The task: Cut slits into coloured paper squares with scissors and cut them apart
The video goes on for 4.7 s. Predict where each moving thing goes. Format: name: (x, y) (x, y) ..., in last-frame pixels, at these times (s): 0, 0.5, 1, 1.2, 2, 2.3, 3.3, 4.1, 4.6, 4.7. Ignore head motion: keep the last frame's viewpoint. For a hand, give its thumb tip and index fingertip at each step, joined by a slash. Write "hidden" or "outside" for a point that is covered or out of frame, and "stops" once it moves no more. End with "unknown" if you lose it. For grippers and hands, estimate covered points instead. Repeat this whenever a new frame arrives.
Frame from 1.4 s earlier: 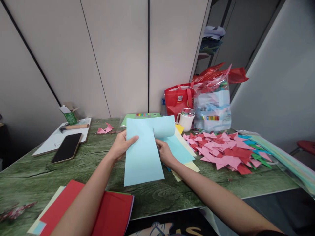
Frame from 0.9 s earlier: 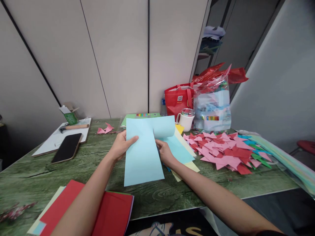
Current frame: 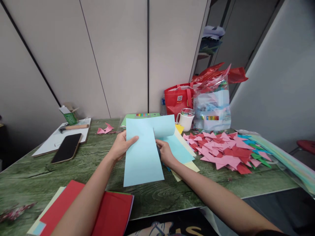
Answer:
right hand: (150, 149)/(150, 148) (150, 146)/(149, 140) (151, 146)/(149, 140) (151, 146)/(149, 141) (153, 146)/(151, 144) (152, 146)/(152, 145) (152, 146)/(150, 139) (153, 144)/(151, 141) stops

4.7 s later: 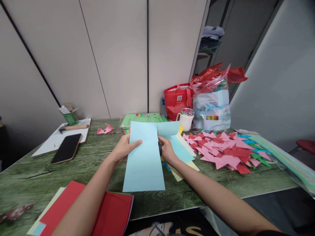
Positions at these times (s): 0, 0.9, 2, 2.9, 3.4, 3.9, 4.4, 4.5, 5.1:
light blue paper sheet: (144, 155) (145, 156) (146, 158) (142, 142) (162, 129) (161, 142) (171, 137) stops
black-handled scissors: (159, 144) (160, 143) (161, 143) (161, 139) (175, 129) (170, 133) (154, 150) (154, 150) (160, 139)
creased orange paper sheet: hidden (130, 131) (130, 131) (130, 131) (130, 131) (140, 140) (139, 140) (139, 140) (141, 130)
left hand: (143, 141)/(143, 137) (143, 142)/(144, 138) (144, 143)/(146, 140) (135, 133)/(134, 133) (145, 151)/(142, 136) (145, 157)/(144, 146) (141, 153)/(145, 149) (140, 153)/(145, 149) (132, 139)/(137, 130)
right hand: (153, 144)/(151, 142) (153, 143)/(151, 139) (154, 143)/(152, 138) (153, 141)/(155, 136) (169, 130)/(171, 128) (169, 136)/(169, 130) (152, 156)/(148, 149) (152, 156)/(148, 149) (154, 140)/(154, 138)

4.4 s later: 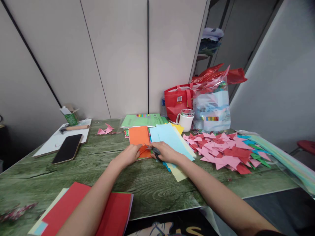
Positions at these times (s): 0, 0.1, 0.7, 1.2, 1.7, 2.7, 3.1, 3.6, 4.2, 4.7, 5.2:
black-handled scissors: (154, 151) (154, 151) (161, 139) (166, 136) (162, 143) (162, 140) (166, 136) (172, 130) (175, 129) (164, 135) (152, 150)
creased orange paper sheet: (140, 140) (140, 140) (141, 130) (148, 135) (149, 136) (143, 132) (142, 133) (146, 131) (146, 127) (130, 113) (138, 113)
left hand: (141, 153)/(146, 149) (141, 154)/(146, 149) (133, 139)/(137, 130) (140, 144)/(147, 144) (137, 142)/(142, 143) (131, 132)/(125, 126) (121, 126)/(128, 128) (136, 137)/(137, 135) (132, 133)/(133, 131) (124, 127)/(123, 125) (128, 128)/(128, 127)
right hand: (153, 156)/(149, 149) (152, 156)/(149, 149) (154, 140)/(154, 139) (161, 133)/(158, 131) (156, 137)/(151, 137) (155, 140)/(156, 137) (159, 138)/(159, 134) (163, 132)/(166, 128) (168, 129)/(171, 127) (158, 137)/(157, 135) (146, 155)/(142, 151)

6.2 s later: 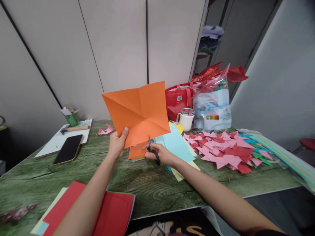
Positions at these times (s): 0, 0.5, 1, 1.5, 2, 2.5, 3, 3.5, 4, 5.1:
left hand: (129, 129)/(130, 129) (129, 129)/(129, 129) (129, 129)/(130, 129) (129, 130)/(130, 130) (130, 130)/(131, 130) (130, 130)/(131, 130) (130, 130)/(131, 129) (132, 130)/(132, 131) (133, 131)/(133, 133) (136, 135)/(136, 133)

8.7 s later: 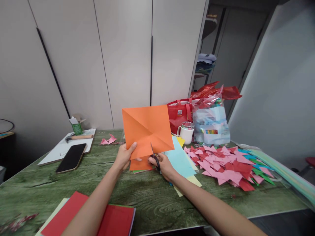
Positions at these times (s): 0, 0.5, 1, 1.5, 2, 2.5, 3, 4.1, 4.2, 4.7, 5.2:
black-handled scissors: (155, 157) (155, 157) (154, 156) (155, 157) (155, 156) (155, 157) (155, 157) (156, 156) (156, 157) (156, 158) (178, 138)
creased orange paper sheet: (148, 130) (148, 130) (148, 130) (148, 129) (147, 129) (148, 129) (148, 129) (146, 126) (147, 128) (144, 135) (148, 134)
right hand: (150, 160)/(150, 155) (150, 159)/(150, 156) (150, 159)/(151, 158) (150, 159)/(152, 159) (150, 159)/(152, 159) (150, 159)/(152, 159) (150, 159)/(151, 159) (154, 163)/(150, 149) (153, 163)/(149, 151) (153, 164)/(151, 161) (172, 138)/(175, 135)

